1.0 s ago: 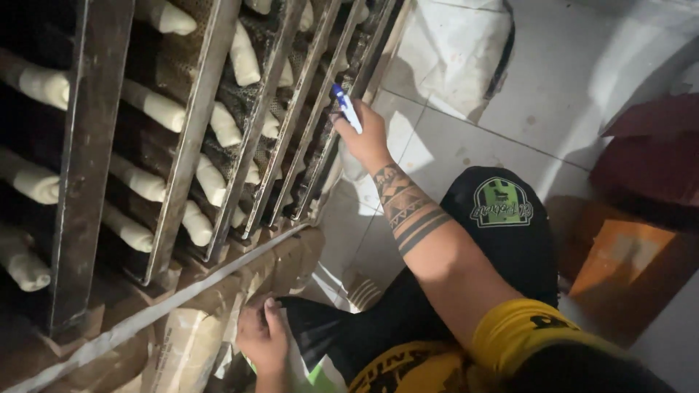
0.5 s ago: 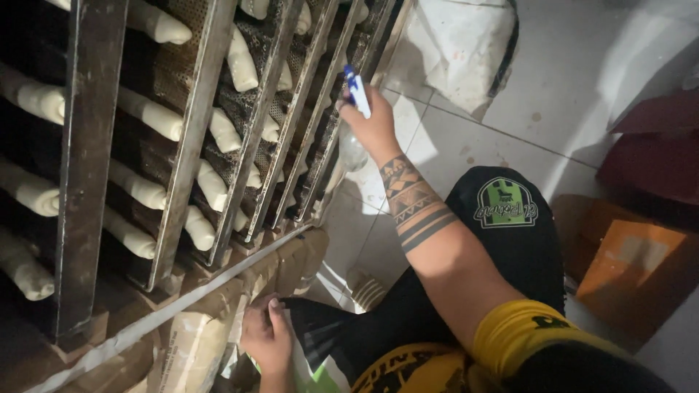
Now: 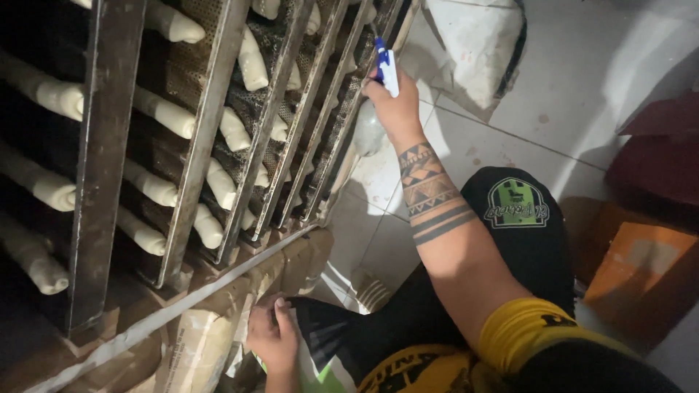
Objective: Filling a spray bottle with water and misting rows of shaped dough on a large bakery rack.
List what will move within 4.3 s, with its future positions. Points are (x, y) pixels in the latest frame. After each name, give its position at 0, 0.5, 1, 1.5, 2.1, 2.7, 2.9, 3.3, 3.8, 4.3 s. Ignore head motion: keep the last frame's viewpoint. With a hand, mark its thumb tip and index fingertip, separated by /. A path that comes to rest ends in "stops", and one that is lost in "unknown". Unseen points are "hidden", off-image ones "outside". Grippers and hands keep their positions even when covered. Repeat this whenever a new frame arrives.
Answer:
clear spray bottle with blue and white nozzle: (379, 98) (354, 128) (318, 231) (337, 224) (342, 219) (353, 165) (358, 158) (372, 131) (384, 99) (401, 73)
right hand: (368, 84)/(371, 79) (337, 118)/(343, 112) (305, 238)/(313, 227) (325, 229)/(330, 218) (325, 223)/(329, 209) (344, 155)/(344, 154) (350, 140)/(349, 140) (371, 116)/(368, 124) (379, 80)/(379, 76) (399, 56)/(398, 59)

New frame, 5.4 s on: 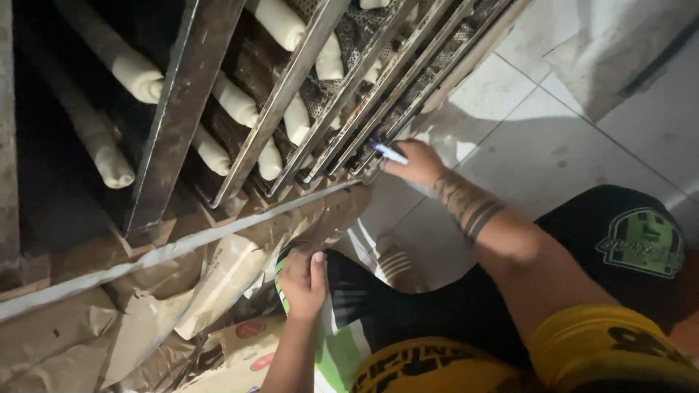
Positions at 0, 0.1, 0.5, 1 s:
clear spray bottle with blue and white nozzle: (401, 164) (391, 173) (422, 139) (522, 27)
right hand: (384, 168)/(389, 158) (374, 182)/(381, 173) (412, 122)/(413, 119) outside/(535, 2)

